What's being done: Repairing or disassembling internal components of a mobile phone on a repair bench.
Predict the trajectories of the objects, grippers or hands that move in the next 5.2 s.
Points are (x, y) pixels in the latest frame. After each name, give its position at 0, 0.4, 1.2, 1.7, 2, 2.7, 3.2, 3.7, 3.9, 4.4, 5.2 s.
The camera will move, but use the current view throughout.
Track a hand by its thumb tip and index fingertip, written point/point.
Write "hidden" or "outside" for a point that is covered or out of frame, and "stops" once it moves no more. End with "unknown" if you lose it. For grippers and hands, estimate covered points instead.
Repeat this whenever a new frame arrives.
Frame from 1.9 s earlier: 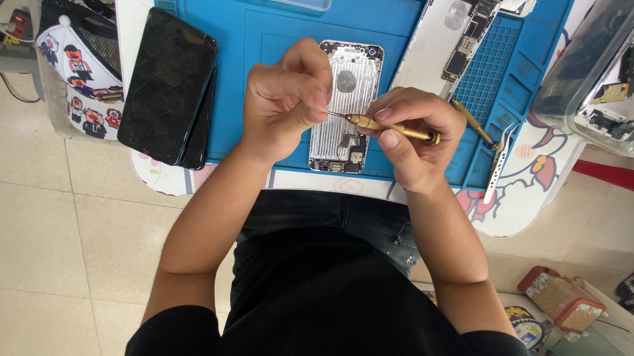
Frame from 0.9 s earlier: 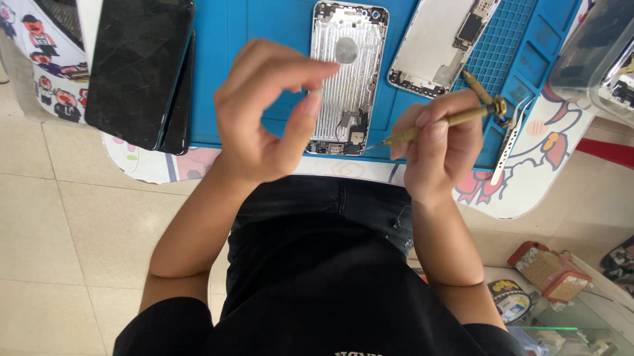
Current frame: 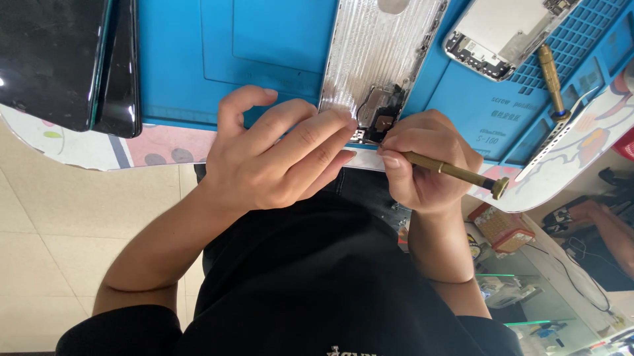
left hand: (342, 148)/(346, 119) (338, 138)/(349, 127) (335, 139)/(340, 130) (335, 139)/(340, 130) (339, 137)/(342, 129) (334, 136)/(343, 126) (335, 135)/(342, 126) (335, 133)/(342, 127) (334, 135)/(341, 125) (335, 133)/(342, 126) (334, 137)/(346, 128)
right hand: (382, 143)/(401, 139) (378, 139)/(401, 134) (375, 136)/(398, 135) (399, 150)/(416, 142) (400, 157)/(409, 145) (421, 159)/(426, 147) (422, 150)/(428, 145) (415, 151)/(422, 144) (415, 150)/(423, 145) (416, 153)/(424, 147) (418, 146)/(424, 143)

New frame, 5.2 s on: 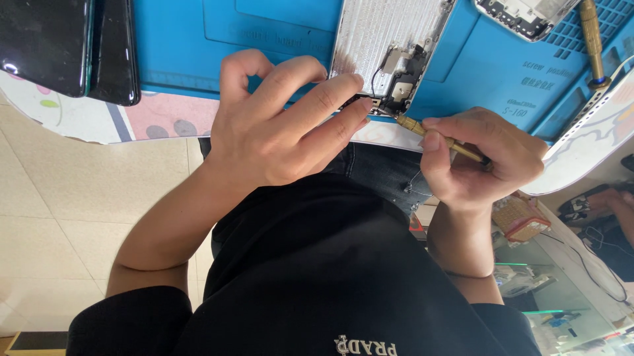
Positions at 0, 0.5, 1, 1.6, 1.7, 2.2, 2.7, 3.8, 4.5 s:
left hand: (342, 114)/(354, 104) (344, 118)/(356, 110) (345, 128)/(354, 122) (344, 126)/(353, 114) (344, 126)/(348, 117) (346, 129)/(354, 123) (347, 127)/(357, 116) (355, 106)/(354, 104) (362, 145)/(335, 133)
right hand: (433, 125)/(439, 121) (409, 138)/(421, 142) (383, 168)/(420, 170) (459, 133)/(472, 122) (456, 124)/(465, 114) (445, 106)/(452, 106) (434, 109)/(444, 108) (431, 117)/(444, 113) (458, 133)/(462, 121)

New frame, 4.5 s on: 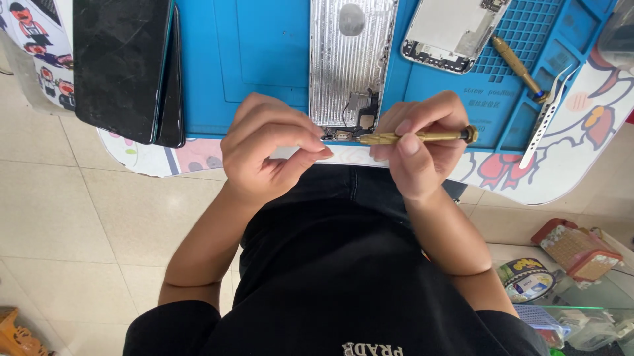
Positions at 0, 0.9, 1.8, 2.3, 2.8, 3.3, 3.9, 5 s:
left hand: (337, 151)/(314, 142) (321, 144)/(308, 134) (326, 139)/(318, 132) (328, 139)/(320, 133) (329, 140)/(321, 134) (329, 138)/(321, 135) (319, 141)/(338, 132) (323, 144)/(332, 126)
right hand: (405, 133)/(412, 126) (416, 139)/(411, 130) (405, 136)/(402, 127) (405, 133)/(402, 126) (404, 133)/(401, 126) (402, 128)/(402, 123) (466, 121)/(457, 118) (428, 123)/(428, 115)

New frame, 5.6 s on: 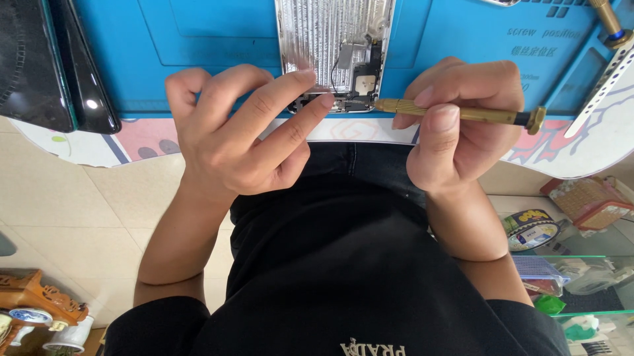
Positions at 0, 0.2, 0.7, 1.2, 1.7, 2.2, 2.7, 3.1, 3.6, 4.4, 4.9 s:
left hand: (291, 113)/(327, 94) (292, 113)/(326, 92) (303, 113)/(317, 85) (307, 111)/(314, 105) (306, 105)/(305, 111) (307, 103)/(309, 109) (302, 106)/(314, 103) (305, 114)/(310, 108) (308, 117)/(308, 111) (306, 118)/(311, 111) (304, 123)/(312, 113)
right hand: (438, 110)/(444, 89) (436, 109)/(442, 90) (433, 113)/(440, 90) (404, 130)/(419, 103) (398, 131)/(415, 105) (395, 137)/(415, 105) (412, 109)/(420, 82) (378, 123)/(397, 117) (375, 123)/(393, 117) (374, 125)/(390, 118) (340, 127)/(375, 113)

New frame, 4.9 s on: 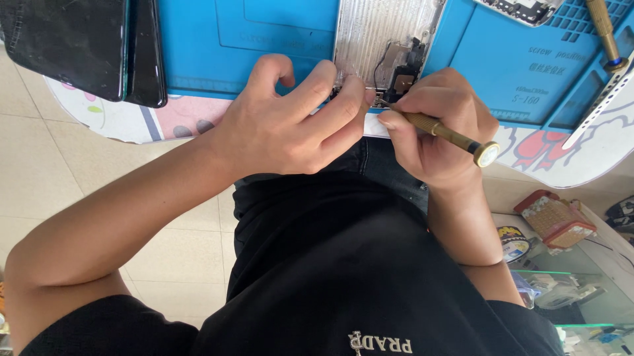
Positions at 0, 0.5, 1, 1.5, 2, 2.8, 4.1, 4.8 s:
left hand: (342, 103)/(351, 94) (332, 105)/(346, 93) (337, 111)/(347, 100) (340, 118)/(352, 102) (406, 145)/(397, 116) (398, 141)/(393, 136) (359, 129)/(352, 113) (358, 128)/(349, 117)
right hand: (373, 111)/(409, 99) (382, 104)/(409, 95) (376, 102)/(404, 96) (374, 104)/(402, 99) (370, 105)/(400, 103) (392, 180)/(393, 147) (383, 164)/(406, 133) (367, 150)/(399, 147)

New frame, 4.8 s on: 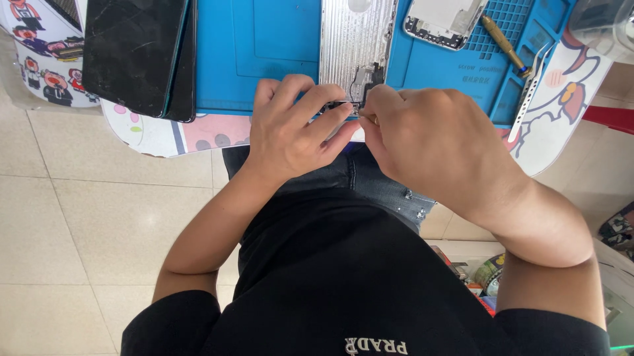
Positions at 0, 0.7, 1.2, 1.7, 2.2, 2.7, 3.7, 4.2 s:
left hand: (352, 121)/(344, 110) (358, 119)/(343, 107) (355, 116)/(343, 94) (339, 90)/(331, 77) (304, 27)/(297, 16) (309, 28)/(291, 5) (306, 28)/(294, 17) (306, 31)/(294, 20)
right hand: (361, 124)/(384, 119) (388, 108)/(404, 103) (410, 32)/(419, 21) outside (355, 4)/outside (354, 18)/(360, 13) (350, 20)/(356, 15) (350, 21)/(356, 16)

